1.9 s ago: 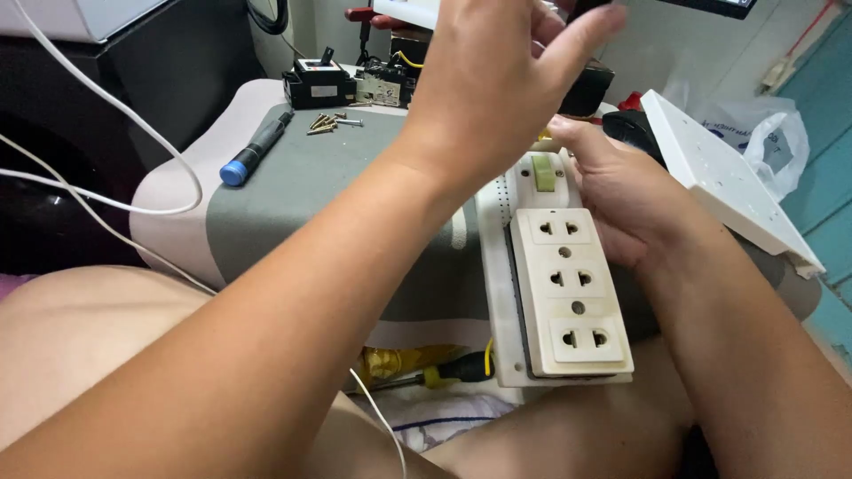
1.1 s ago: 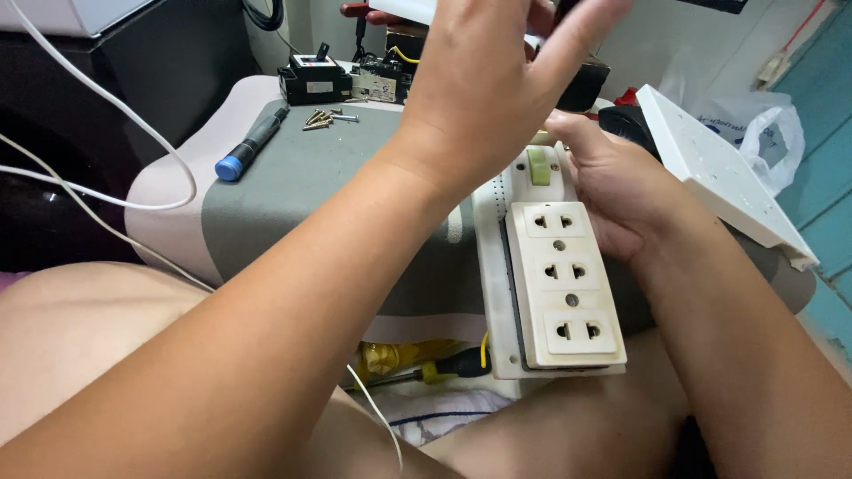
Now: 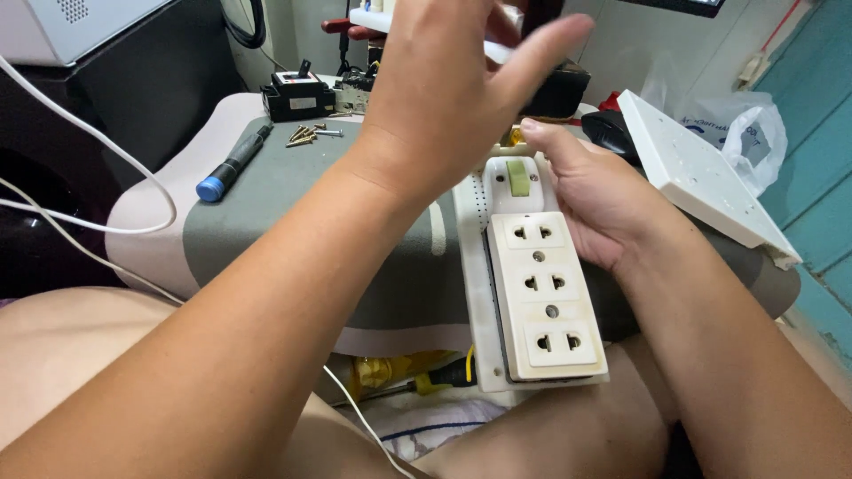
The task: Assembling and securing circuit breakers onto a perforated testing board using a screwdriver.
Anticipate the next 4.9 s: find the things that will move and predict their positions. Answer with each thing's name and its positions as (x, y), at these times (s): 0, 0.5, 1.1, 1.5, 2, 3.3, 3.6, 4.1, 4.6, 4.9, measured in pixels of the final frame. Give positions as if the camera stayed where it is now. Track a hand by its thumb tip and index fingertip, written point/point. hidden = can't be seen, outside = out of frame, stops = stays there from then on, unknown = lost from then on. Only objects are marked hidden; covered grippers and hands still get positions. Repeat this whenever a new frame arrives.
white socket board with green switch: (531, 265) (524, 260) (522, 255) (523, 253) (522, 252) (519, 241) (513, 236) (566, 217) (542, 234) (532, 237)
black-handled screwdriver: (539, 33) (440, 65) (325, 101) (250, 125) stops
left hand: (567, 21)/(534, 19) (291, 29)/(286, 12) (250, 120)/(224, 91) (444, 130)/(477, 126) (447, 147)/(444, 144) (481, 115)/(499, 115) (441, 152)/(416, 165) (405, 334)/(419, 351) (422, 378)/(425, 357) (422, 366)/(424, 361)
right hand: (511, 129)/(484, 147) (525, 124)/(482, 148) (522, 115)/(496, 129) (530, 110)/(502, 123) (528, 112)/(498, 124) (530, 111)/(495, 127) (533, 112)/(489, 135) (558, 121)/(510, 136) (546, 106)/(509, 118) (541, 108)/(495, 126)

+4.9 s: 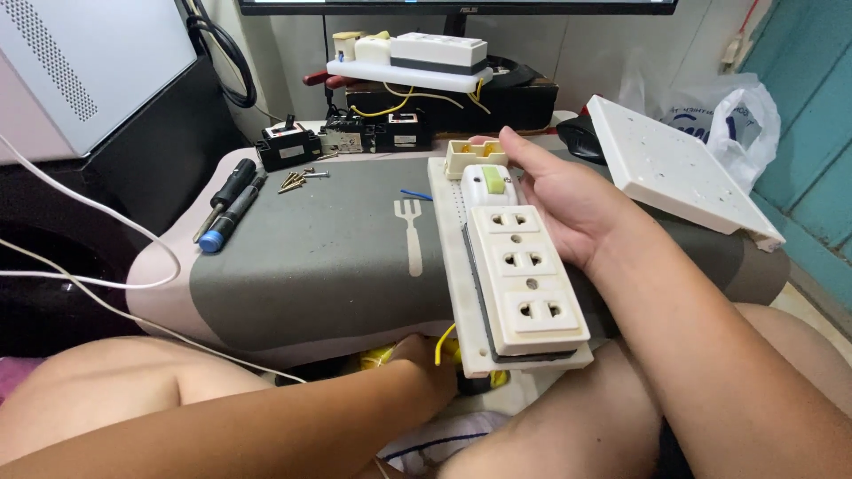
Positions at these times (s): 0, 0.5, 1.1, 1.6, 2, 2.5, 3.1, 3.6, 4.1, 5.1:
white socket board with green switch: (506, 250) (501, 254) (478, 247) (474, 249) (473, 249) (472, 251) (454, 208) (463, 181) (466, 166) (461, 155)
small cream fuse cover: hidden hidden (437, 60) (461, 133) (458, 141) (458, 149) (497, 125) (522, 122) (523, 133) (517, 128)
left hand: (429, 382)/(433, 377) (438, 419)/(438, 404) (423, 75)/(421, 60) (433, 139)/(441, 134) (441, 148)/(445, 142) (445, 154)/(444, 152) (441, 153)/(429, 190) (434, 163)/(440, 169) (395, 138)/(395, 136) (349, 131)/(373, 126)
right hand: (496, 133)/(457, 154) (495, 134)/(466, 149) (488, 119)/(458, 132) (492, 117)/(446, 139) (470, 137)/(446, 142) (470, 144)/(452, 153) (528, 116)/(488, 127) (501, 148)/(525, 134) (424, 209)/(443, 140) (522, 113)/(525, 97)

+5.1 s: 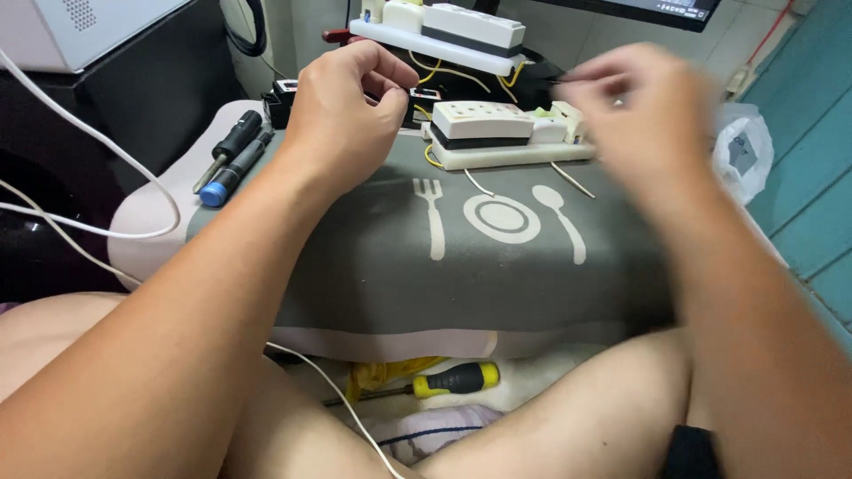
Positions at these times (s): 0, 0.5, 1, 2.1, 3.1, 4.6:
white perforated board: (688, 183) (683, 183) (710, 84) (494, 235) stops
black circuit breaker with toggle: (281, 102) (281, 102) (281, 102) (312, 104) (434, 189) (429, 191)
left hand: (387, 94)/(412, 93) (300, 29)/(327, 22) (455, 51)/(469, 65) (310, 109)/(300, 70) (432, 191)/(447, 147) (304, 150)/(288, 155)
right hand: (568, 103)/(571, 88) (684, 170)/(757, 170) (784, 49)/(742, 33) (436, 276)/(423, 195) (465, 199)/(444, 156) (440, 232)/(440, 159)

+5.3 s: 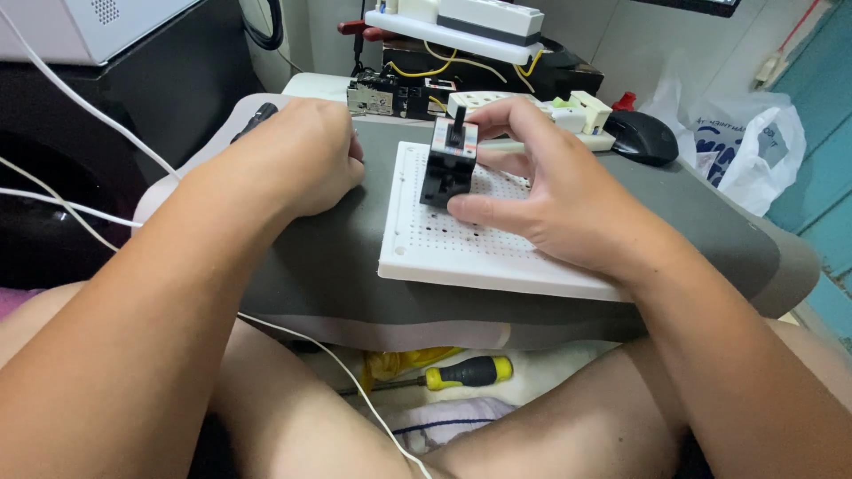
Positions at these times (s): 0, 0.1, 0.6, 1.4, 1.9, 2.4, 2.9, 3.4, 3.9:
black circuit breaker with toggle: (450, 162) (456, 157) (455, 164) (451, 160) (454, 152) (443, 165) (441, 180) (441, 187) (441, 188)
small metal screw: hidden hidden hidden hidden hidden (443, 174) (439, 194) (441, 200) (441, 204)
left hand: (341, 166)/(348, 181) (346, 164)/(344, 179) (367, 163)/(356, 179) (466, 141)/(456, 136) (458, 118)/(447, 137) (428, 153)/(411, 134) (426, 185)/(420, 156) (426, 200)/(421, 157) (425, 211)/(429, 152)
right hand: (455, 205)/(466, 134) (459, 198)/(468, 134) (461, 198)/(469, 152) (460, 179)/(460, 147) (464, 172)/(466, 137) (453, 190)/(447, 144) (454, 216)/(446, 152) (455, 228)/(451, 154) (448, 232)/(452, 144)

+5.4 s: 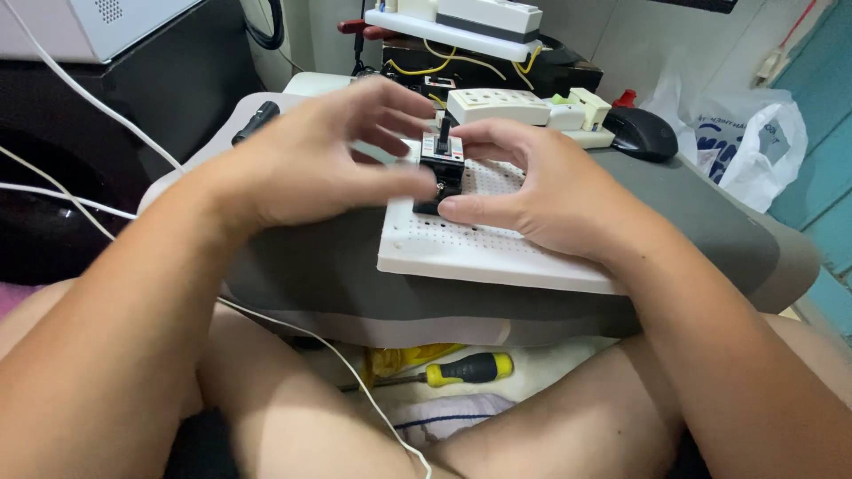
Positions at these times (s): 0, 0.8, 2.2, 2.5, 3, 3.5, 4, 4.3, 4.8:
black-handled screwdriver: (256, 124) (272, 96) (452, 76) (451, 78) (455, 80) (456, 88) (451, 85) (455, 76) (336, 51)
left hand: (422, 179)/(424, 117) (257, 104)/(242, 83) (461, 17)/(461, 23) (464, 13)/(472, 11) (464, 1)/(478, 14) (503, 16)/(462, 35) (494, 12)/(486, 3) outside/(495, 5) (406, 69)/(356, 49)
right hand: (443, 212)/(450, 138) (443, 207)/(451, 137) (442, 207)/(443, 143) (439, 206)/(442, 145) (440, 207)/(443, 144) (441, 207)/(450, 140) (440, 207)/(450, 141) (442, 206)/(447, 142) (513, 159)/(514, 131)

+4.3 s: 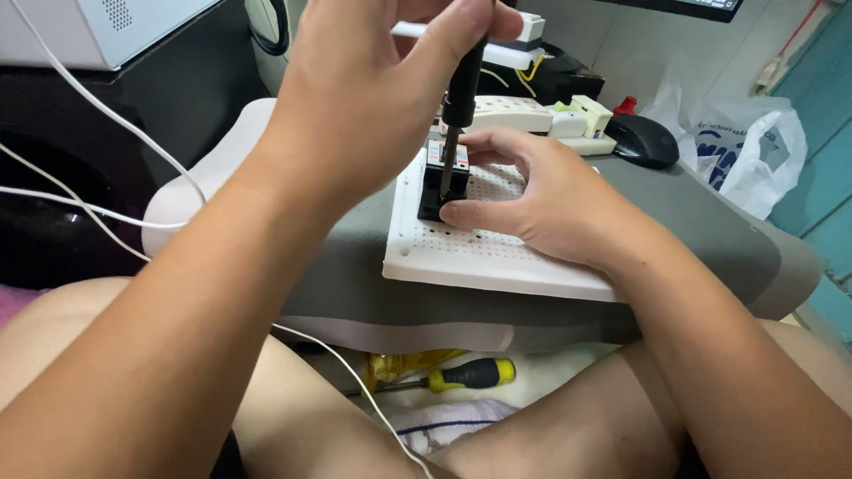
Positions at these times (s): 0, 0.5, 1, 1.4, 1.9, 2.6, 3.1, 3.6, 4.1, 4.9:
black-handled screwdriver: (462, 90) (343, 64) (408, 128) (399, 91) (453, 96) (330, 98) (351, 108) (402, 71) (596, 160) (569, 193)
white perforated board: (507, 224) (507, 224) (525, 280) (483, 255) (459, 211) (492, 217) stops
black circuit breaker with toggle: (445, 180) (440, 181) (441, 173) (458, 124) (510, 115) (584, 209) (585, 212) (588, 204) (585, 216) (580, 215)
left hand: (489, 4)/(499, 17) (410, 78)/(361, 57) (435, 209)/(434, 127) (436, 162)/(443, 87) (487, 139)/(499, 82) (335, 133)/(319, 125) (358, 143)/(325, 143) (433, 93)/(412, 110) (612, 190)/(598, 184) (593, 216)/(580, 204)
right hand: (444, 212)/(450, 149) (515, 166)/(516, 138) (527, 209)/(538, 224) (569, 147)/(509, 157) (566, 176)/(520, 170) (451, 352)/(429, 357) (591, 240)/(570, 162) (600, 225)/(580, 159) (596, 224)/(579, 167) (593, 232)/(581, 160)

